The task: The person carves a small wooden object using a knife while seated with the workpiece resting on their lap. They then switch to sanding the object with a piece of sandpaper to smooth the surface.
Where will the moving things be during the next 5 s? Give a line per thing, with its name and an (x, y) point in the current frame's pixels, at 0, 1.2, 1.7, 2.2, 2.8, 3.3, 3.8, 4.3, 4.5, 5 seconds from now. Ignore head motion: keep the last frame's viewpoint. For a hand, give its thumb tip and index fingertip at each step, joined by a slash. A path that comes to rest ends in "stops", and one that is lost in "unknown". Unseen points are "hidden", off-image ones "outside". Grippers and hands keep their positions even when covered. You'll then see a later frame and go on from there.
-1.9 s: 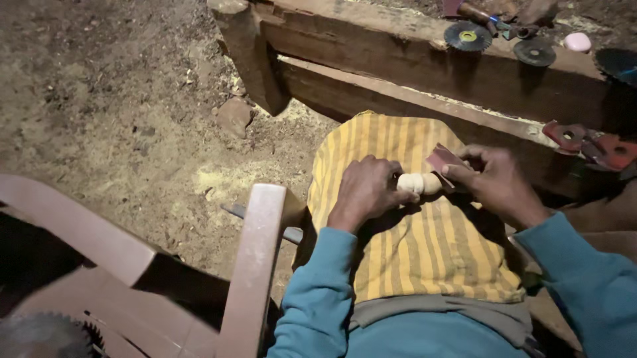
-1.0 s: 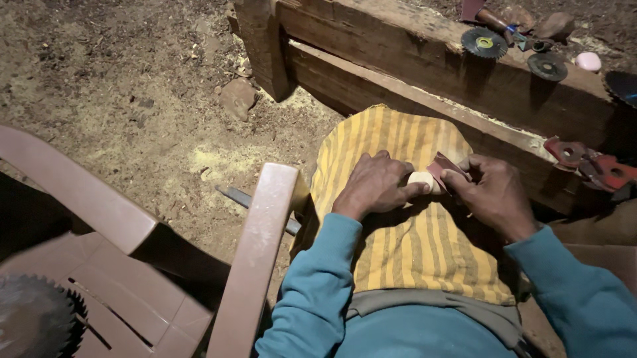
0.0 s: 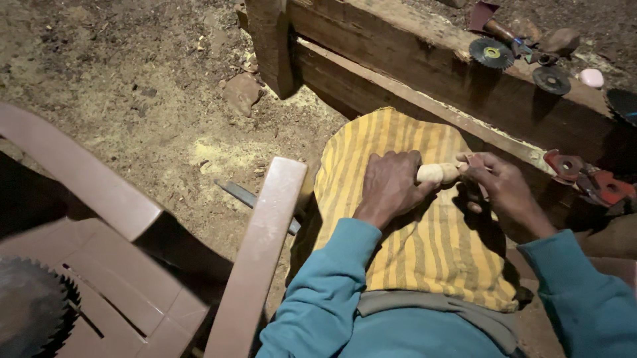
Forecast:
piece of reddish-brown sandpaper: (475, 166) (455, 187) (450, 171) (440, 168) (443, 164) (449, 166) (449, 169) (452, 173) (442, 164) (441, 165)
left hand: (436, 184)/(416, 173) (431, 189)/(414, 177) (433, 186)/(422, 160) (441, 167)/(427, 162) (438, 164)/(427, 157) (432, 183)/(412, 176) (436, 185)/(412, 179) (433, 189)/(416, 185) (435, 191)/(419, 184) (433, 198)/(420, 186)
right hand: (468, 166)/(459, 161) (457, 181)/(451, 168) (462, 174)/(454, 171) (448, 180)/(442, 179) (452, 175)/(449, 176) (454, 169)/(452, 161) (445, 174)/(456, 174) (445, 177)/(459, 181) (439, 164)/(452, 166) (440, 167)/(448, 168)

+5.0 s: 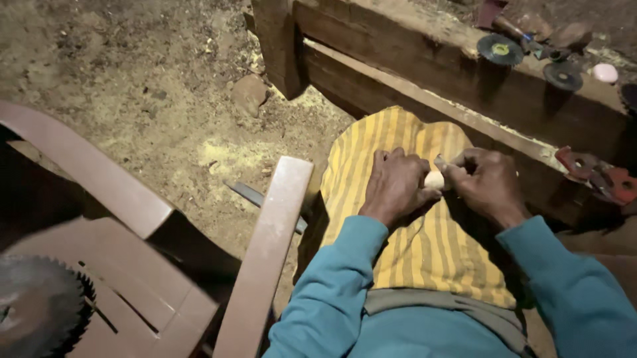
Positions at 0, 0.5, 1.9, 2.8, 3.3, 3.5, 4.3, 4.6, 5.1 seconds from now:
piece of reddish-brown sandpaper: (445, 163) (449, 165) (463, 166) (444, 161) (445, 160) (460, 168) (449, 159) (463, 167) (456, 163)
right hand: (444, 165)/(452, 166) (448, 170)/(458, 170) (462, 169)/(472, 175) (439, 162)/(450, 169) (437, 162)/(450, 168) (454, 173)/(464, 168) (443, 161)/(453, 163) (458, 172)/(470, 174) (451, 163)/(457, 164)

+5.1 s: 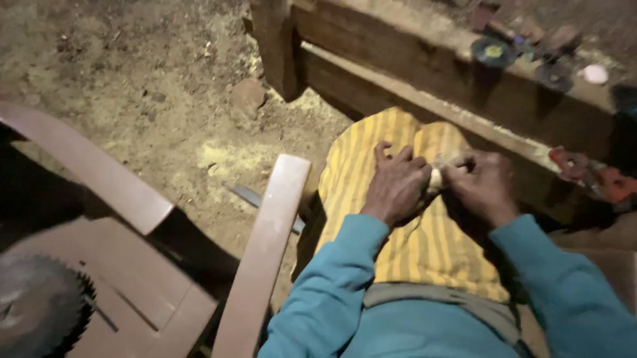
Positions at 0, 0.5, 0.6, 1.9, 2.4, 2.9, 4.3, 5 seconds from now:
right hand: (445, 162)/(451, 163) (448, 178)/(461, 181) (449, 173)/(458, 175) (437, 161)/(445, 164) (439, 161)/(449, 169) (443, 168)/(452, 169) (447, 172)/(456, 171) (438, 160)/(452, 164)

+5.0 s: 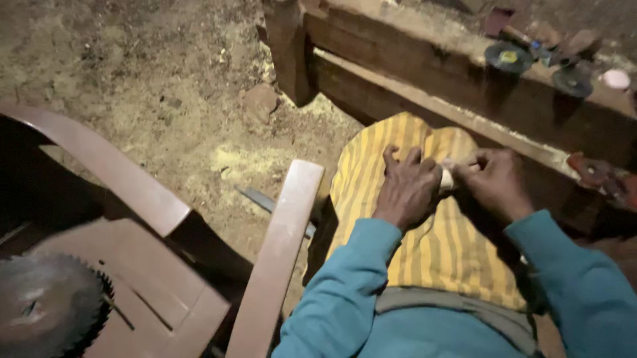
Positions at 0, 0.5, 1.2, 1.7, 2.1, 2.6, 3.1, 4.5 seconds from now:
piece of reddish-brown sandpaper: (456, 163) (465, 173) (453, 164) (453, 162) (461, 164) (463, 167) (451, 156) (454, 165)
left hand: (441, 189)/(433, 177) (452, 187)/(435, 180) (448, 197)/(433, 183) (444, 193)/(437, 172) (452, 191)/(435, 181) (450, 196)/(437, 182) (438, 191)/(431, 175) (452, 198)/(434, 190)
right hand: (450, 163)/(464, 167) (461, 179)/(474, 180) (446, 166)/(458, 168) (447, 162)/(459, 165) (453, 167)/(460, 176) (455, 172)/(471, 173) (446, 159)/(456, 164) (447, 168)/(456, 177)

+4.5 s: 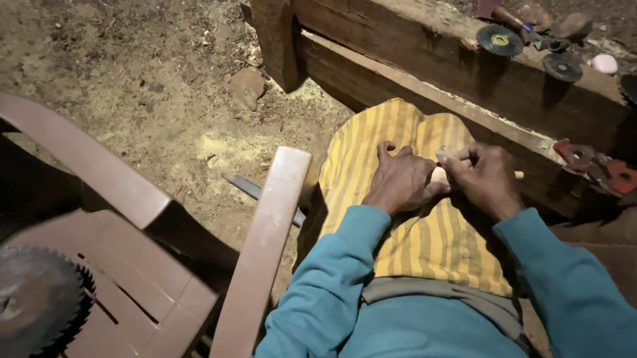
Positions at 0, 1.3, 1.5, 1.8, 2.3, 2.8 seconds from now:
piece of reddish-brown sandpaper: (449, 155) (451, 157) (457, 167) (452, 153) stops
right hand: (442, 158)/(451, 167) (447, 161)/(455, 168) (453, 169)/(463, 177) (445, 156)/(459, 165) (444, 153)/(457, 154) (446, 156)/(455, 160)

